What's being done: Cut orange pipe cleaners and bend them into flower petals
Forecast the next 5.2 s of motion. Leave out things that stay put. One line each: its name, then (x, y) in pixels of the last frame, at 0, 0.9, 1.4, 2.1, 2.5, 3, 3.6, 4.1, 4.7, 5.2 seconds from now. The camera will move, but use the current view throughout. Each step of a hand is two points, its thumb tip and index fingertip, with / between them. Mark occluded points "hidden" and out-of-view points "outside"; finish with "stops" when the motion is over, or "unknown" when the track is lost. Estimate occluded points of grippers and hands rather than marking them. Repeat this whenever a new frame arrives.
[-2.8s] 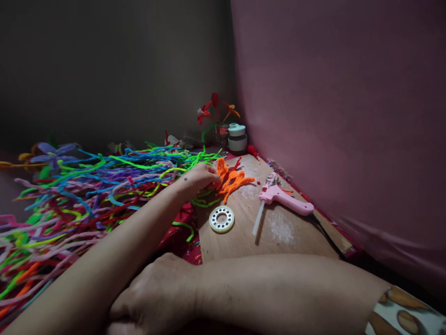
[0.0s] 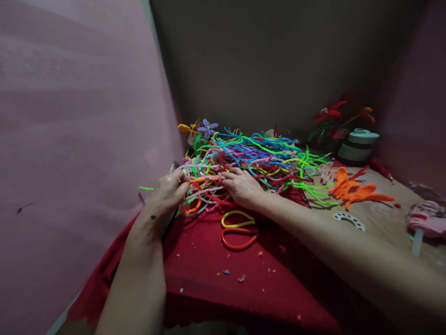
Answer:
long orange pipe cleaner: (203, 180) (215, 145) (255, 175) (330, 168) (319, 174) (312, 244) (324, 246) (307, 248) (288, 229) (299, 236)
left hand: (188, 185)/(189, 188) (186, 153)/(186, 152) (239, 200)/(236, 202) (247, 193)/(242, 195) (256, 197)/(250, 200) (297, 190)/(289, 184) (287, 197)/(279, 204) (292, 207)/(285, 214) (297, 202)/(291, 204) (300, 207)/(296, 209)
right hand: (226, 186)/(218, 182) (226, 197)/(220, 197) (267, 156)/(271, 155) (318, 168)/(318, 169) (317, 171)/(316, 172) (307, 207)/(294, 213) (296, 212)/(292, 220) (289, 199)/(287, 206) (305, 185)/(301, 196) (301, 187)/(302, 198)

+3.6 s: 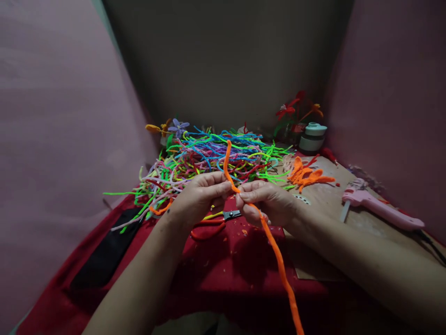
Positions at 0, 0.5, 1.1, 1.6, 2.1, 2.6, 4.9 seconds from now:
long orange pipe cleaner: (263, 223) (255, 228) (242, 214) (250, 219) (256, 224) (275, 216) (277, 214)
red and yellow handled scissors: (219, 220) (219, 220) (219, 220) (219, 220) (219, 220) (219, 220) (219, 197)
left hand: (234, 186)/(231, 192) (243, 195)/(241, 202) (248, 190)/(245, 193) (251, 194)/(248, 196) (242, 193)/(241, 196) (245, 202)/(241, 208) (207, 204)/(211, 202)
right hand: (242, 197)/(239, 205) (240, 187)/(242, 194) (253, 174)/(252, 184) (252, 177)/(253, 186) (242, 195)/(248, 201) (245, 207)/(248, 206) (250, 185)/(245, 186)

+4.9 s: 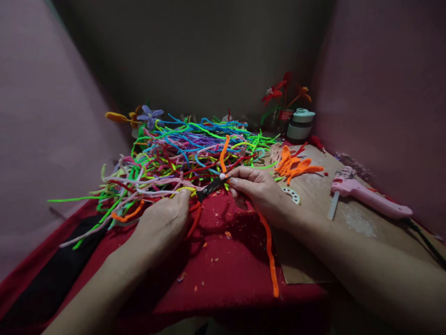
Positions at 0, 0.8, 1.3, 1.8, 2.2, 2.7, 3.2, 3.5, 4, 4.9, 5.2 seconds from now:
long orange pipe cleaner: (261, 216) (256, 212) (255, 213) (248, 215) (235, 183) (229, 177) (230, 183) (235, 175) (249, 159) stops
red and yellow handled scissors: (199, 196) (202, 198) (204, 197) (183, 177) (213, 175) (195, 174) (194, 170) (188, 165) (209, 180) (211, 184) (207, 181)
left hand: (183, 206)/(189, 203) (182, 210)/(187, 213) (184, 209)/(188, 212) (199, 194)/(200, 193) (246, 199)/(242, 194) (221, 184)/(214, 188) (223, 186)/(218, 188) (218, 178)/(213, 181) (194, 191)/(193, 194) (194, 196)/(195, 198) (195, 197)/(196, 198)
right hand: (230, 182)/(224, 183) (229, 183)/(232, 188) (228, 185)/(232, 191) (229, 181)/(226, 181) (241, 166)/(241, 170) (241, 164)/(244, 166) (230, 182)/(228, 187) (233, 175)/(231, 180) (246, 156)/(248, 165) (246, 160)/(248, 169) (247, 160)/(247, 164)

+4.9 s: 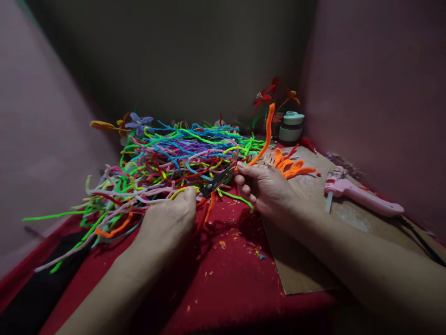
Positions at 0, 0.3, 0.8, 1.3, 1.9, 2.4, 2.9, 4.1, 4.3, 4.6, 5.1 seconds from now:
left hand: (185, 205)/(188, 207) (187, 206)/(188, 207) (186, 206)/(188, 207) (189, 209)/(190, 210) (192, 210)/(194, 211) (191, 214)/(190, 217) (189, 211)/(191, 214) (193, 213)/(196, 216) stops

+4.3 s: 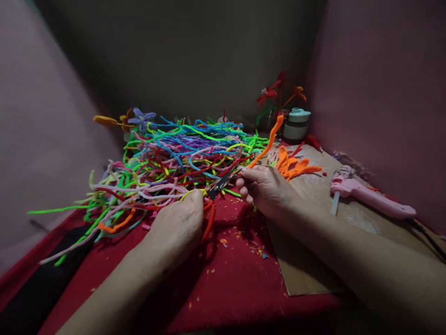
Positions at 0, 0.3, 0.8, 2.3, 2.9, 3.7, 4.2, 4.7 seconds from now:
red and yellow handled scissors: (210, 195) (208, 194) (209, 193) (209, 195) (209, 195) (182, 178) (206, 186) (196, 185)
left hand: (196, 210)/(198, 213) (193, 207)/(196, 211) (195, 208)/(196, 210) (193, 212)/(195, 213) (193, 210)/(195, 212) (210, 193)/(202, 195) (214, 208)/(203, 209) (218, 208)/(205, 206)
right hand: (238, 169)/(240, 179) (238, 168)/(242, 178) (238, 170)/(242, 180) (240, 169)/(242, 178) (239, 168)/(242, 178) (236, 168)/(238, 180) (245, 160)/(238, 167) (227, 177)/(223, 179)

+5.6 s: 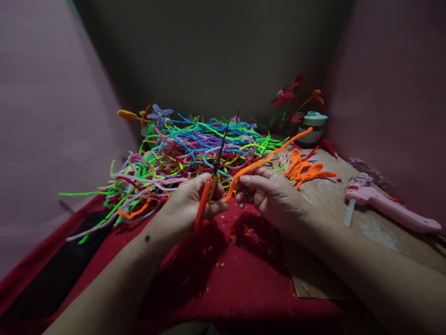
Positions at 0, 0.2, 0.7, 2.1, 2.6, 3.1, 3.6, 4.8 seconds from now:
long orange pipe cleaner: (263, 160) (272, 153) (306, 170) (283, 151) (269, 158) (261, 165) (276, 161) (272, 160)
red and yellow handled scissors: (213, 179) (213, 179) (211, 179) (209, 180) (206, 199) (201, 175) (218, 163) (198, 168)
left hand: (230, 205)/(222, 197) (230, 206)/(223, 198) (233, 203)/(220, 197) (199, 194)/(202, 196) (198, 200)/(201, 209) (215, 189)/(204, 190) (245, 185)/(230, 182) (201, 181)/(202, 178)
right hand: (240, 182)/(239, 182) (229, 199)/(231, 198) (234, 189)/(237, 193) (266, 154)/(261, 156) (253, 162)/(257, 161) (247, 173)/(250, 168) (248, 172)/(249, 171) (260, 158)/(256, 165)

